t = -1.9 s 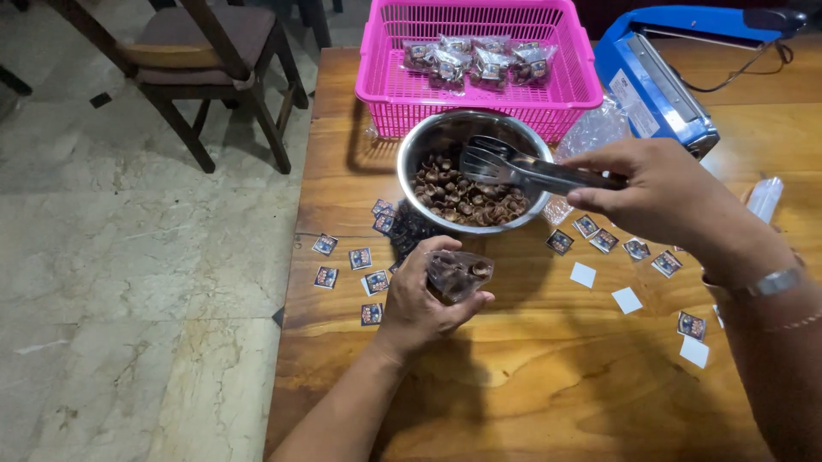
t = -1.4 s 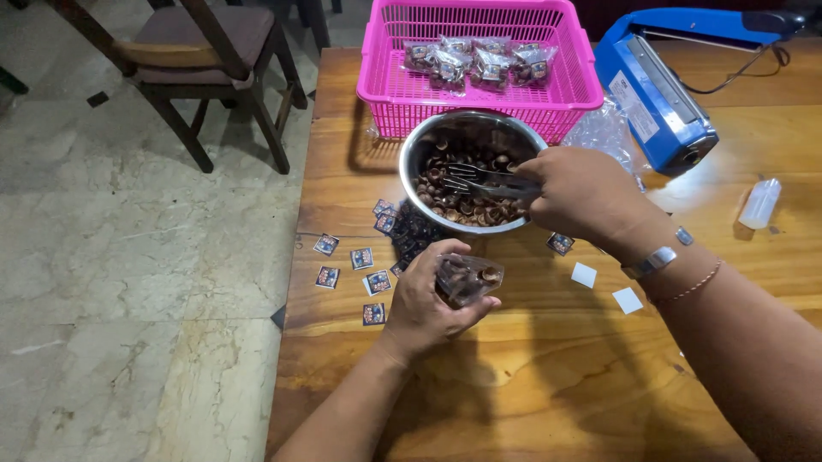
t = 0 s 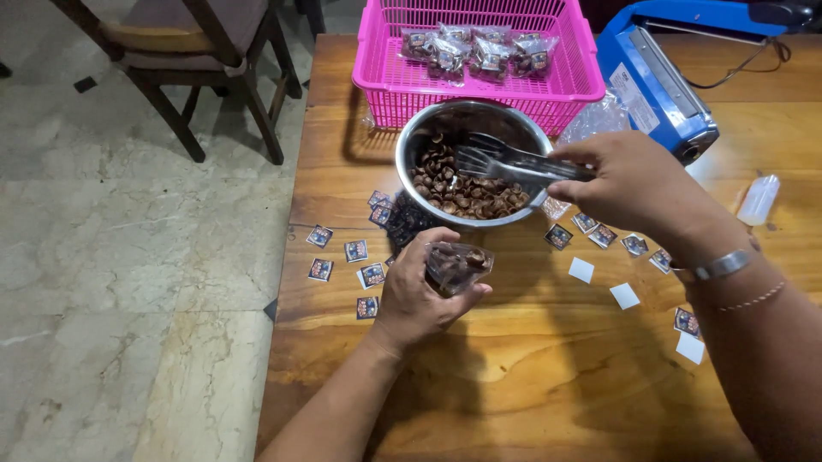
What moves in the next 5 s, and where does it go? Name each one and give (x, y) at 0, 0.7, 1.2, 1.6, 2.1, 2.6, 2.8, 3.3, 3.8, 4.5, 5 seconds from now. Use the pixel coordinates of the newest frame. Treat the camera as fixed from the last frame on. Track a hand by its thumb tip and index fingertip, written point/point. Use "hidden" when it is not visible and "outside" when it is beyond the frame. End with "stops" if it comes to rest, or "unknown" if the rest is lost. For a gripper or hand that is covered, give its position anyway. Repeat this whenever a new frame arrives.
metal tongs: (533, 167) (535, 181) (564, 246) (530, 171) (513, 179) stops
small clear plastic bag of chocolate cereal: (456, 267) (455, 265) (445, 270) (456, 267) (464, 266) (481, 285) (470, 287) (466, 286) (468, 304) (471, 301) (467, 307)
left hand: (491, 288)/(456, 238) (489, 287)/(455, 238) (490, 287)/(453, 235) (490, 289)/(457, 238) (495, 294)/(471, 241) (504, 305)/(494, 261) (500, 301)/(483, 276) (493, 294)/(470, 288) (472, 268)/(464, 277) (480, 297)/(478, 257) (443, 254)/(443, 253)
right hand: (550, 189)/(547, 164) (567, 206)/(550, 181) (605, 273)/(570, 235) (549, 202)/(550, 158) (491, 275)/(476, 255) (510, 290)/(524, 231) (471, 324)/(486, 245) (472, 309)/(465, 272) (478, 323)/(483, 311) stops

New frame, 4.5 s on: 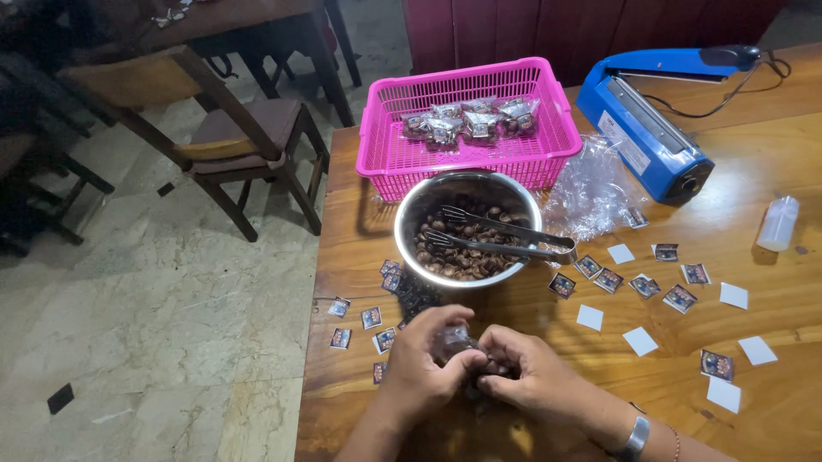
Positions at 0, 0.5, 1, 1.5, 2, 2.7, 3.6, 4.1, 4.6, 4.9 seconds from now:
small clear plastic bag of chocolate cereal: (473, 359) (467, 366) (466, 363) (462, 360) (462, 363) (462, 362) (462, 351) (462, 347) (455, 350) (457, 353)
left hand: (477, 356)/(471, 317) (439, 318)/(437, 317) (441, 314)/(439, 293) (420, 309)/(425, 309) (416, 305)/(417, 298) (417, 316)/(423, 307) (426, 319)/(418, 327) (425, 317)/(416, 314) (413, 320)/(397, 315) (390, 300)/(379, 295)
right hand: (482, 382)/(484, 369) (483, 384)/(481, 372) (483, 385)/(478, 366) (483, 383)/(476, 365) (486, 387)/(480, 366) (483, 381)/(473, 359) (479, 383)/(466, 349) (480, 371)/(470, 342) (479, 377)/(469, 347) (478, 381)/(469, 350)

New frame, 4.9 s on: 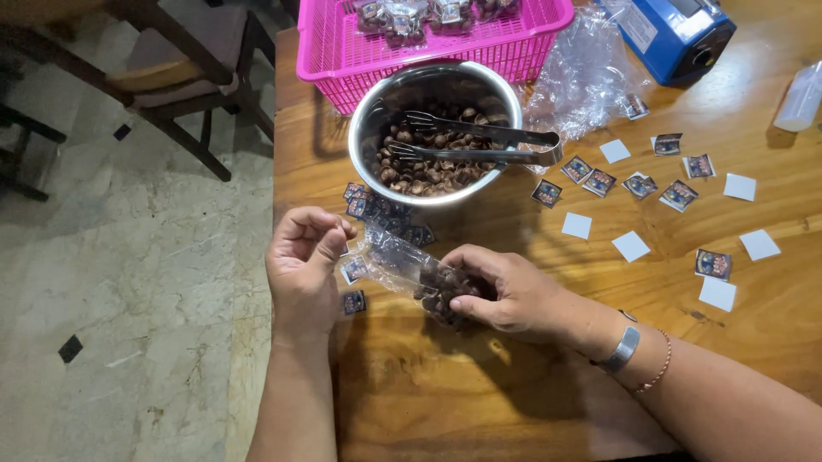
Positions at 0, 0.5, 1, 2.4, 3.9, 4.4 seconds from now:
small clear plastic bag of chocolate cereal: (429, 278) (430, 281) (428, 298) (443, 316) (449, 324) (450, 323)
left hand: (342, 227)/(330, 223) (393, 252)/(378, 218) (410, 273)/(403, 238) (429, 260)/(426, 249) (424, 284)/(430, 258) (421, 277)/(423, 256)
right hand: (453, 306)/(442, 275) (447, 306)/(436, 274) (440, 335)/(422, 273) (438, 322)/(435, 301) (444, 307)/(438, 300) (448, 301)/(436, 298)

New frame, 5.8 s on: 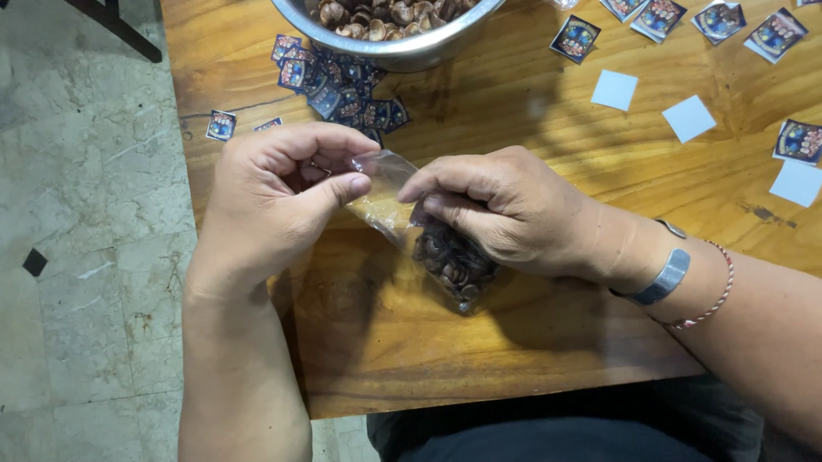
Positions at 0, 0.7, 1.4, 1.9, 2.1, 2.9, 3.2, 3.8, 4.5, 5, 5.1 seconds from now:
small clear plastic bag of chocolate cereal: (430, 239) (433, 239) (434, 228) (443, 229) (459, 239) (447, 236) (451, 213) (448, 217) (465, 206) (453, 208) (453, 209)
left hand: (371, 181)/(375, 148) (368, 173)/(367, 151) (364, 167)/(357, 129) (345, 156)/(362, 151) (350, 168)/(373, 155) (355, 159)/(373, 162) (385, 155)/(377, 79) (366, 133)/(364, 89) (421, 136)/(426, 93) (411, 145)/(395, 75) (416, 156)/(396, 78)
right hand: (427, 208)/(403, 201) (426, 208)/(405, 201) (430, 195)/(404, 187) (442, 191)/(412, 181) (455, 226)/(425, 199) (445, 189)/(431, 196) (454, 169)/(440, 175) (444, 171)/(434, 170) (474, 153)/(452, 147) (461, 159)/(443, 156) (458, 159)/(441, 154)

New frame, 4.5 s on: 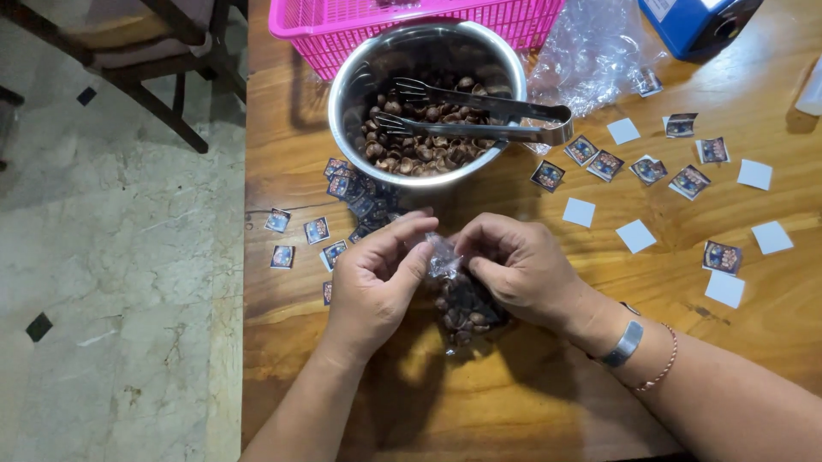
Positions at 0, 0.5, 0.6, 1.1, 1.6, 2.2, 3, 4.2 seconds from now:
small clear plastic bag of chocolate cereal: (462, 298) (454, 299) (454, 299) (453, 299) (446, 299) (448, 305) (451, 320) (446, 308)
left hand: (431, 246)/(436, 218) (424, 251)/(414, 202) (426, 258)/(415, 204) (428, 268)/(411, 198) (419, 266)/(414, 215) (419, 275)/(422, 218) (421, 288)/(450, 247) (451, 270)/(444, 266)
right hand: (470, 257)/(453, 253) (460, 261)/(447, 259) (458, 262)/(445, 258) (460, 263)/(448, 260) (448, 268)/(435, 259) (446, 278)/(446, 267) (450, 284)/(450, 258) (449, 276)/(445, 255)

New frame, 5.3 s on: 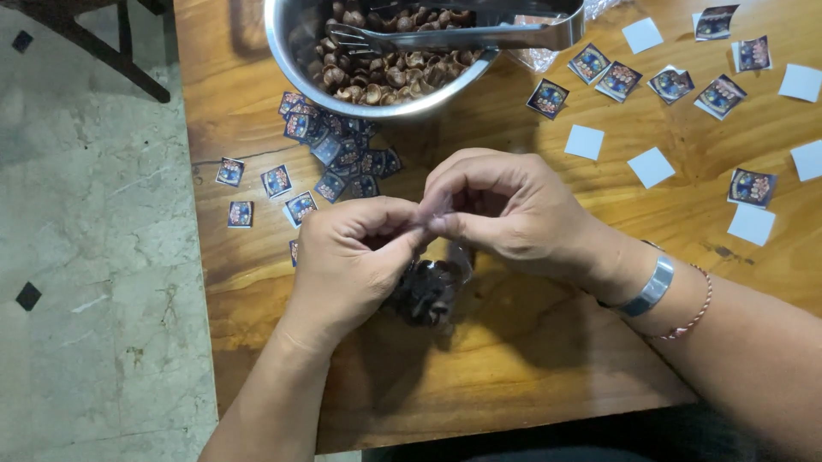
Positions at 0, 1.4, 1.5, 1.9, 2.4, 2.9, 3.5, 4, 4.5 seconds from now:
small clear plastic bag of chocolate cereal: (430, 276) (425, 273) (426, 274) (427, 275) (426, 272) (423, 272) (416, 254) stops
left hand: (426, 230)/(435, 223) (418, 229)/(432, 202) (417, 231)/(435, 206) (418, 236)/(434, 206) (419, 234)/(430, 205) (417, 224)/(425, 207) (399, 204)/(404, 189) (398, 209)/(405, 194) (404, 215)/(405, 197)
right hand: (429, 224)/(425, 220) (446, 219)/(432, 226) (435, 224)/(427, 231) (441, 224)/(427, 232) (439, 223)/(425, 231) (441, 214)/(421, 222) (427, 226)/(434, 182) (422, 239)/(428, 231) (424, 245)/(428, 242)

